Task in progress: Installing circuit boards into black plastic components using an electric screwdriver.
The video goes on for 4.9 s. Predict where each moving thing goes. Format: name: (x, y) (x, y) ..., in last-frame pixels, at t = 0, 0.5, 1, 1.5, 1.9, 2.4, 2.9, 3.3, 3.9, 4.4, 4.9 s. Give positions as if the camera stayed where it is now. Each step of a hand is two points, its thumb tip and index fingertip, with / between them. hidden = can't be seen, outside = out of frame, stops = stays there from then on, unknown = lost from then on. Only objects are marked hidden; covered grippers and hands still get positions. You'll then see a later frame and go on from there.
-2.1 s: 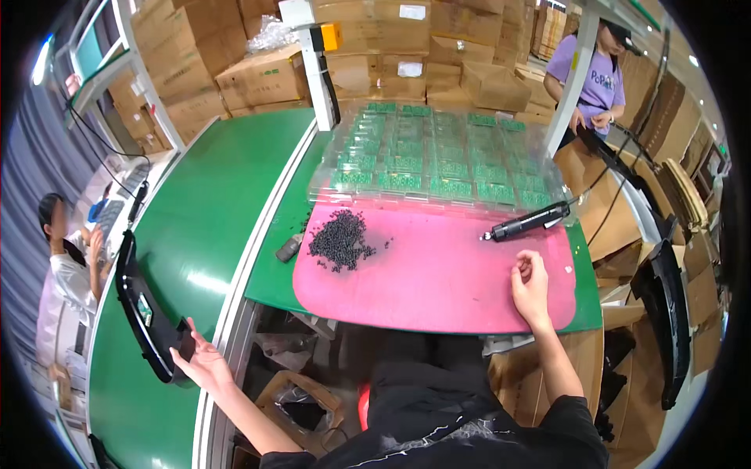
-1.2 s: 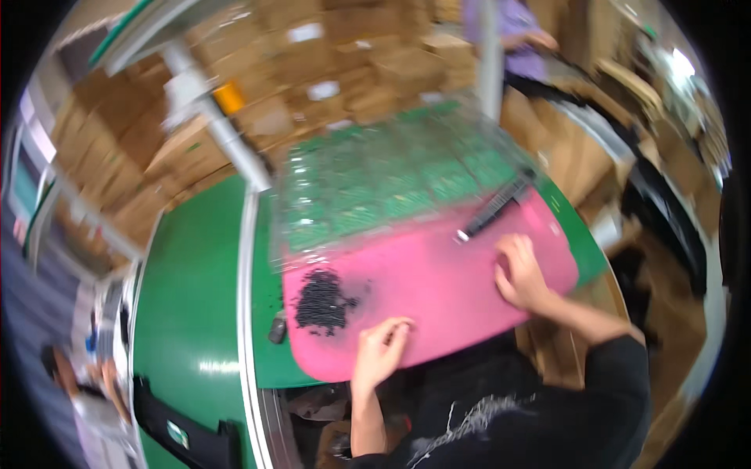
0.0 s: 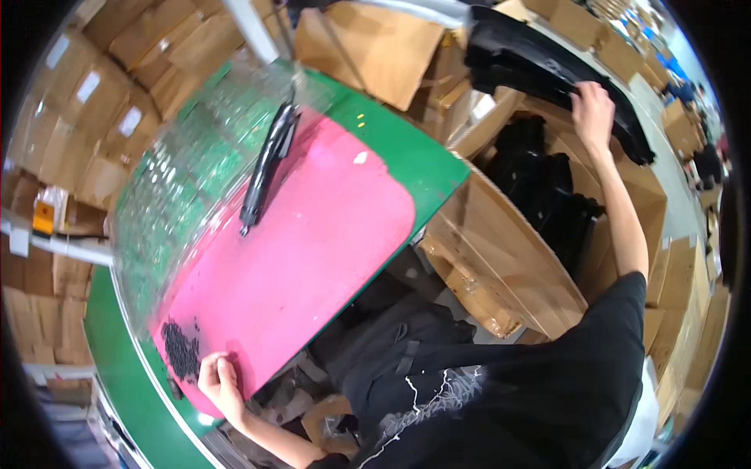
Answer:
black plastic panel: (554, 73) (353, 113) (281, 293) (276, 298) (292, 311) (288, 294) (296, 290) stops
green circuit board: (142, 167) (142, 167) (142, 167) (142, 167) (149, 169) (137, 241) (193, 263) (247, 259) (285, 254) (292, 256) (293, 252)
left hand: (220, 357)/(223, 355) (218, 348)/(219, 338) (229, 379)/(201, 348) (222, 363)/(205, 350) (227, 365)/(212, 358) (214, 361)/(193, 347) (203, 297)/(219, 301) (244, 284)/(252, 292) (279, 294)/(259, 260) (286, 297)/(264, 266) (274, 294)/(248, 256)
right hand: (573, 92)/(576, 84) (502, 121)/(482, 109) (339, 292)/(333, 283) (160, 167)/(148, 157) (158, 162)/(151, 153) (146, 240)/(150, 241) (212, 263)/(163, 197) (283, 243)/(231, 223) (320, 244)/(292, 215) (328, 244)/(297, 219) (332, 247)/(283, 206)

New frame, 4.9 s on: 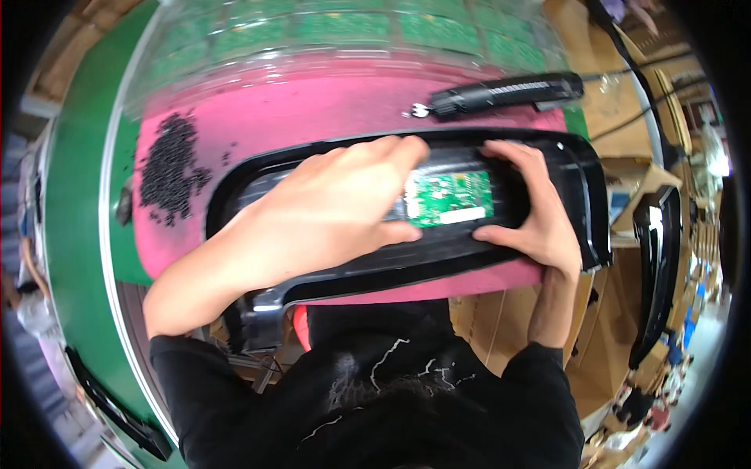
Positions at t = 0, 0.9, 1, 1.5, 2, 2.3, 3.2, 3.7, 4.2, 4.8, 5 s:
black electric screwdriver: (505, 94) (518, 59) (520, 45) (573, 166) (557, 212) (571, 215) (620, 156) (606, 147) (598, 196) (575, 204) (574, 205)
left hand: (403, 226)/(417, 155) (263, 96)/(250, 104) (308, 115)/(295, 121) (381, 194)/(370, 173) (382, 222)/(371, 202) (366, 213)/(367, 202) (386, 251)/(381, 234) (382, 257)/(365, 244) (415, 202)/(407, 193) (420, 198)/(414, 181) (418, 202)/(414, 179)
right hand: (483, 228)/(493, 147) (577, 30)/(575, 12) (537, 15)/outside (720, 196)/(669, 107) (690, 281)/(660, 173) (702, 309)/(679, 177) (683, 169)/(617, 111) (626, 121)/(566, 103) (672, 289)/(623, 166) (693, 262)/(675, 195) (692, 257)/(675, 192)

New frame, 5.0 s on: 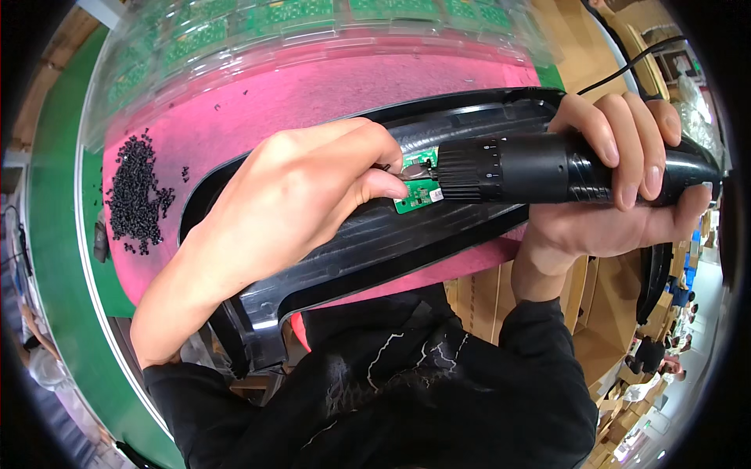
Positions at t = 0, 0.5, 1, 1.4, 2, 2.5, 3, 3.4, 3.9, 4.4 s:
black electric screwdriver: (569, 169) (569, 166) (549, 74) (563, 125) (572, 196) (576, 187) (574, 171) (571, 168) (576, 188) (579, 219)
left hand: (388, 188)/(379, 164) (387, 148)/(360, 147) (374, 139)/(357, 128) (364, 180)/(351, 165) (391, 197)/(382, 180) (359, 246)/(351, 204) (301, 260)/(293, 254) (358, 211)/(350, 197) (377, 213)/(364, 190) (382, 216)/(369, 192)
right hand: (704, 215)/(678, 142) (675, 253)/(617, 126) (500, 58)/(443, 30) (667, 141)/(560, 61) (698, 303)/(688, 195) (688, 289)/(646, 166) (617, 256)/(526, 134) (547, 321)/(468, 142) (707, 265)/(668, 167) (690, 347)/(693, 236)

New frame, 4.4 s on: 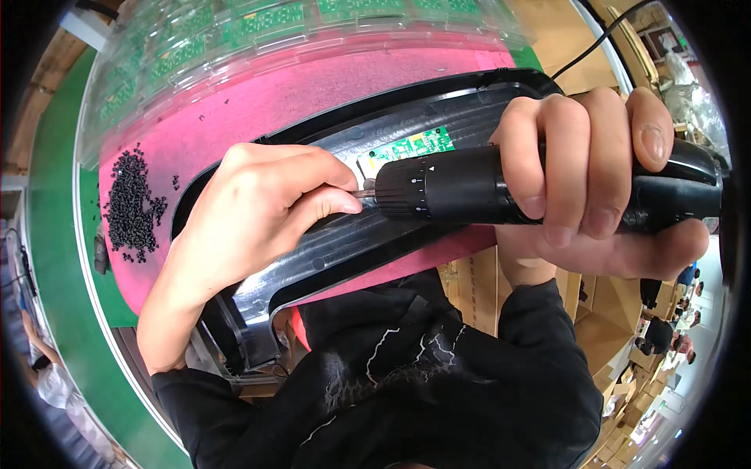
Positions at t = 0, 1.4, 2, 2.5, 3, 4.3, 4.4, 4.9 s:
black plastic panel: (358, 220) (358, 220) (360, 207) (46, 108) hidden (89, 385) stops
black plastic panel: (649, 293) (649, 293) (649, 293) (649, 293) (660, 200) (357, 202) (356, 199) (322, 210)
green circuit board: (408, 155) (408, 155) (415, 174) (52, 205) hidden (89, 387) stops
black electric screwdriver: (546, 185) (585, 89) (426, 28) (418, 55) stops
left hand: (353, 207)/(338, 186) (211, 229)/(192, 228) (253, 360)/(278, 303) (130, 414)/(125, 393) (82, 379)/(75, 362) (257, 171)/(243, 154) (264, 169)/(249, 152) (273, 174)/(271, 159)
right hand: (690, 310)/(665, 173) (600, 113)/(522, 62) (514, 10)/(491, 6) unknown

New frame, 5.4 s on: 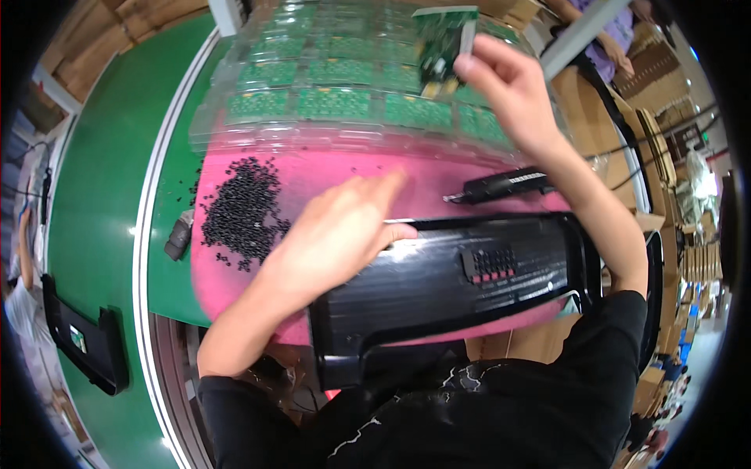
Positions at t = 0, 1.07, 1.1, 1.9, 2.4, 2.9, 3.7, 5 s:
green circuit board: (444, 49) (492, 256) (490, 258) (487, 262) stops
black electric screwdriver: (510, 185) (510, 185) (510, 185) (510, 185) (510, 185) (515, 169) (562, 188) (576, 263)
left hand: (404, 230)/(399, 191) (459, 274)/(477, 231) (457, 277)/(474, 234) (451, 284)/(464, 243) (352, 162)/(346, 147) (297, 197)/(300, 190) (321, 184)/(327, 173) (444, 251)/(452, 244)
right hand: (456, 63)/(448, 58) (509, 273)/(523, 233) (508, 274)/(521, 236) (507, 276)/(515, 240) (534, 250)/(543, 210) (558, 161)/(562, 139) (626, 183)/(594, 146) (645, 298)/(627, 249)

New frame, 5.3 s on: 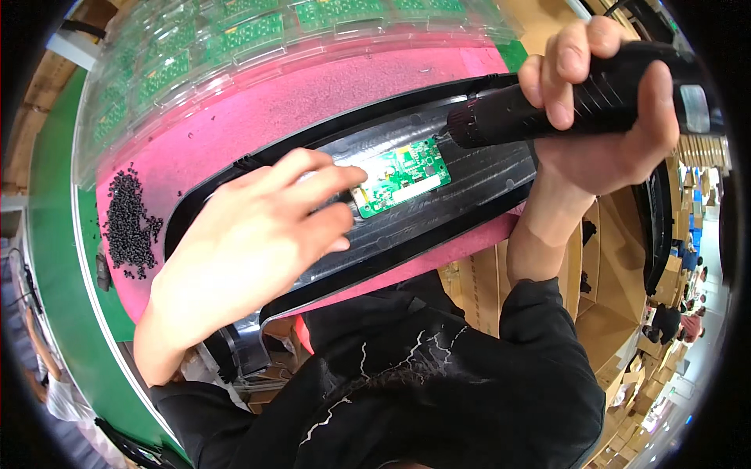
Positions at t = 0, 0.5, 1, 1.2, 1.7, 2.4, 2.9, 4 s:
black electric screwdriver: (575, 103) (557, 78) (557, 92) (535, 136) (518, 142) (492, 133) (459, 43) (484, 165)
left hand: (332, 239)/(320, 224) (334, 241)/(318, 232) (340, 228)/(325, 221) (358, 209)/(347, 190) (350, 195)/(342, 179) (326, 152)/(322, 139) (330, 153)/(322, 144) (242, 121)/(240, 101)
right hand: (674, 106)/(607, 47) (585, 45)/(515, 28) (651, 98)/(552, 33) (689, 146)/(637, 88) (692, 176)/(636, 96) (645, 194)/(548, 76) (351, 84)/(341, 28) (604, 209)/(544, 83)

